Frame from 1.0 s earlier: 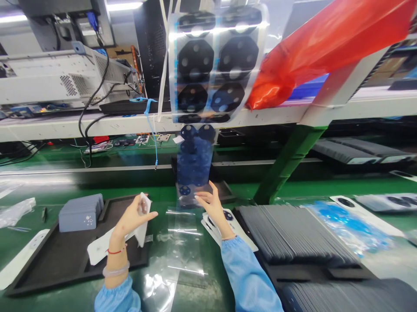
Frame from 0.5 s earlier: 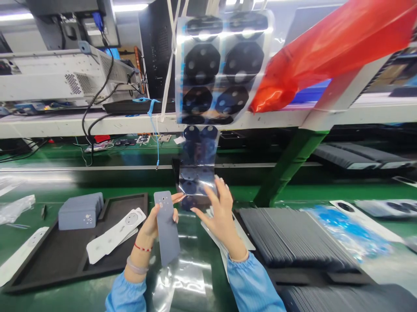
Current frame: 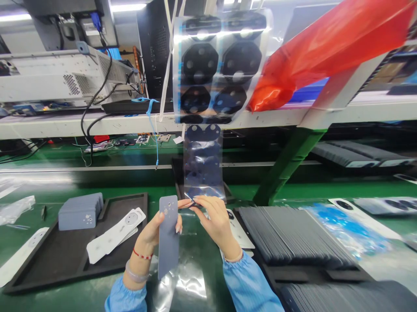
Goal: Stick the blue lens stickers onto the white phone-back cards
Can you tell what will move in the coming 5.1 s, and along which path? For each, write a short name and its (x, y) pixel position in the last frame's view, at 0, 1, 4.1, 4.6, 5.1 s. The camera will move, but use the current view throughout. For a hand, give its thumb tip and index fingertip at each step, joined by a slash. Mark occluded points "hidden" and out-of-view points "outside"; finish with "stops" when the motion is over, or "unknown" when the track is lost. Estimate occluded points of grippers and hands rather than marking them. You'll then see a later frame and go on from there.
white phone-back card: (168, 236) (161, 250) hidden hidden (175, 267)
clear film strip of lens stickers: (203, 165) (209, 170) stops
left hand: (162, 211)/(188, 203) (153, 256)/(191, 218) unknown
right hand: (197, 204)/(193, 200) (207, 221)/(198, 223) (225, 247)/(215, 246) (223, 246)/(219, 260) (222, 234)/(209, 230)

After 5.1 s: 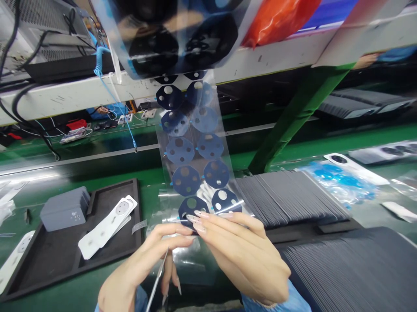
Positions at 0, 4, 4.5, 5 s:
white phone-back card: (156, 282) (179, 283) stops
round dark blue lens sticker: (192, 213) (193, 243) (193, 240) (203, 237)
clear film strip of lens stickers: (194, 152) (178, 128) stops
left hand: (182, 237)/(187, 229) (191, 237)/(188, 237) (194, 238)/(189, 237) unknown
right hand: (213, 233)/(196, 231) (196, 248)/(182, 250) unknown

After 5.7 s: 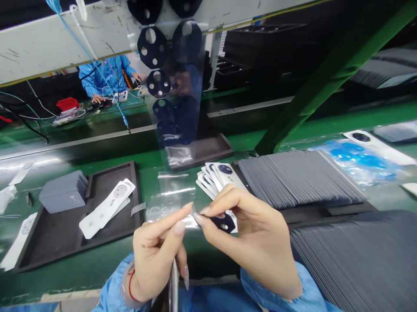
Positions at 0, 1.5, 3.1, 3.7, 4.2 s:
white phone-back card: (173, 286) (178, 219) (168, 224) stops
round dark blue lens sticker: (217, 223) (182, 187) (180, 193) stops
left hand: (180, 223)/(188, 206) (161, 186)/(173, 176) (159, 191)/(169, 173) (159, 193)/(168, 175) (160, 194)/(169, 176)
right hand: (200, 212)/(209, 220) (186, 196)/(185, 176) (176, 197)/(194, 204) stops

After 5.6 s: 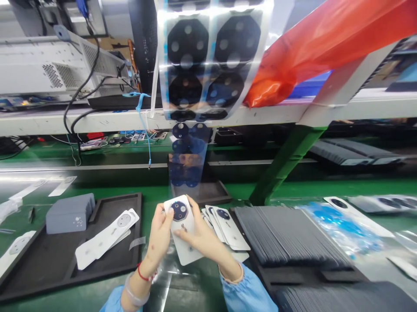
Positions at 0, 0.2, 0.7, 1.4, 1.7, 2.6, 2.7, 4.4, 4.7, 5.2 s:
white phone-back card: (184, 231) (182, 226) (220, 235) (216, 251) stops
white phone-back card: (106, 239) (106, 239) (108, 239) (150, 221) (154, 231) (154, 248) (149, 244) (167, 234) (181, 244) (185, 249)
round dark blue lens sticker: (179, 211) (182, 212) (219, 221) stops
round dark blue lens sticker: hidden hidden hidden hidden hidden hidden hidden (197, 236) (189, 221) (190, 221)
clear film strip of lens stickers: (188, 158) (188, 158) (188, 158) (188, 158) (188, 158) (188, 185) (181, 176) (179, 166) stops
left hand: (175, 207)/(172, 210) (178, 209)/(178, 216) (126, 224)/(121, 218) (157, 219)/(162, 196) (153, 221)/(177, 204) (171, 246)/(175, 242) (159, 247)/(176, 232) (186, 232)/(164, 214) (179, 216)/(175, 212) (175, 225)/(181, 219)
right hand: (175, 231)/(185, 196) (177, 228)/(191, 193) (218, 227)/(220, 206) (194, 197)/(209, 178) (201, 209)/(229, 179) (195, 221)/(192, 201) (188, 217)/(185, 197) (190, 240)/(198, 233) (186, 219)/(193, 218) (190, 221)/(196, 221)

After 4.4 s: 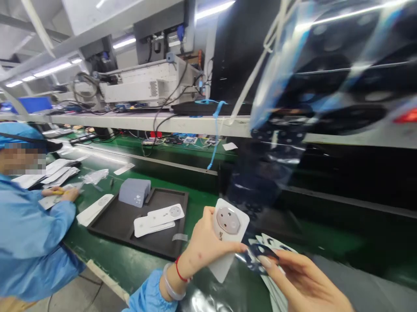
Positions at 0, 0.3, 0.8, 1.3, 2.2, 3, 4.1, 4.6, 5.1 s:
white phone-back card: (225, 238) (259, 253) (270, 260) (266, 260) (272, 260) (277, 260) (299, 264) (335, 281) (335, 281)
white phone-back card: (164, 215) (164, 215) (164, 215) (164, 215) (164, 215) (164, 215) (164, 215) (164, 207) (213, 229)
round dark blue lens sticker: (262, 257) (261, 235) (267, 235) (265, 235) (265, 237) (271, 241) (289, 237) (309, 251) (309, 251)
left hand: (246, 246)/(219, 217) (243, 226)/(234, 220) (239, 233)/(240, 230) (237, 234)/(243, 255) (235, 234)/(242, 246) (257, 251)/(244, 236) (219, 223)/(219, 213) (176, 212)/(171, 202) (223, 214)/(218, 219)
right hand: (257, 257)/(266, 254) (252, 233)/(257, 235) (258, 236)/(263, 240) (256, 236)/(262, 239) (248, 235)/(272, 230) (248, 233)/(259, 243) (280, 225)/(273, 228) (286, 240)/(292, 227) (242, 225)/(255, 211)

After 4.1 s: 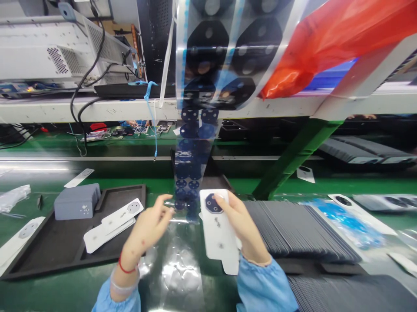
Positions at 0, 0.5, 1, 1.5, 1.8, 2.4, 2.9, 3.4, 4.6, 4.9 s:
white phone-back card: (218, 225) (237, 228) stops
white phone-back card: (121, 217) (120, 212) (167, 217) (177, 225) (174, 228) (174, 219) (196, 230) (195, 234) stops
round dark blue lens sticker: (214, 204) (230, 208) stops
clear film strip of lens stickers: (194, 160) (194, 160) (194, 160) (194, 159) (199, 156) (183, 149) stops
left hand: (171, 209)/(171, 199) (135, 212)/(128, 203) (175, 199)/(173, 204) (180, 203)/(186, 206) (178, 202)/(181, 209) (167, 194)/(170, 200) (183, 209)/(191, 209) (184, 212)/(192, 209) (184, 215)/(193, 211) (184, 216)/(192, 212)
right hand: (214, 193)/(211, 197) (222, 201)/(225, 190) (193, 201)/(201, 186) (194, 205)/(195, 190) (199, 205)/(187, 201) (196, 211)/(199, 200) (192, 210)/(196, 211) (193, 211)/(195, 212) stops

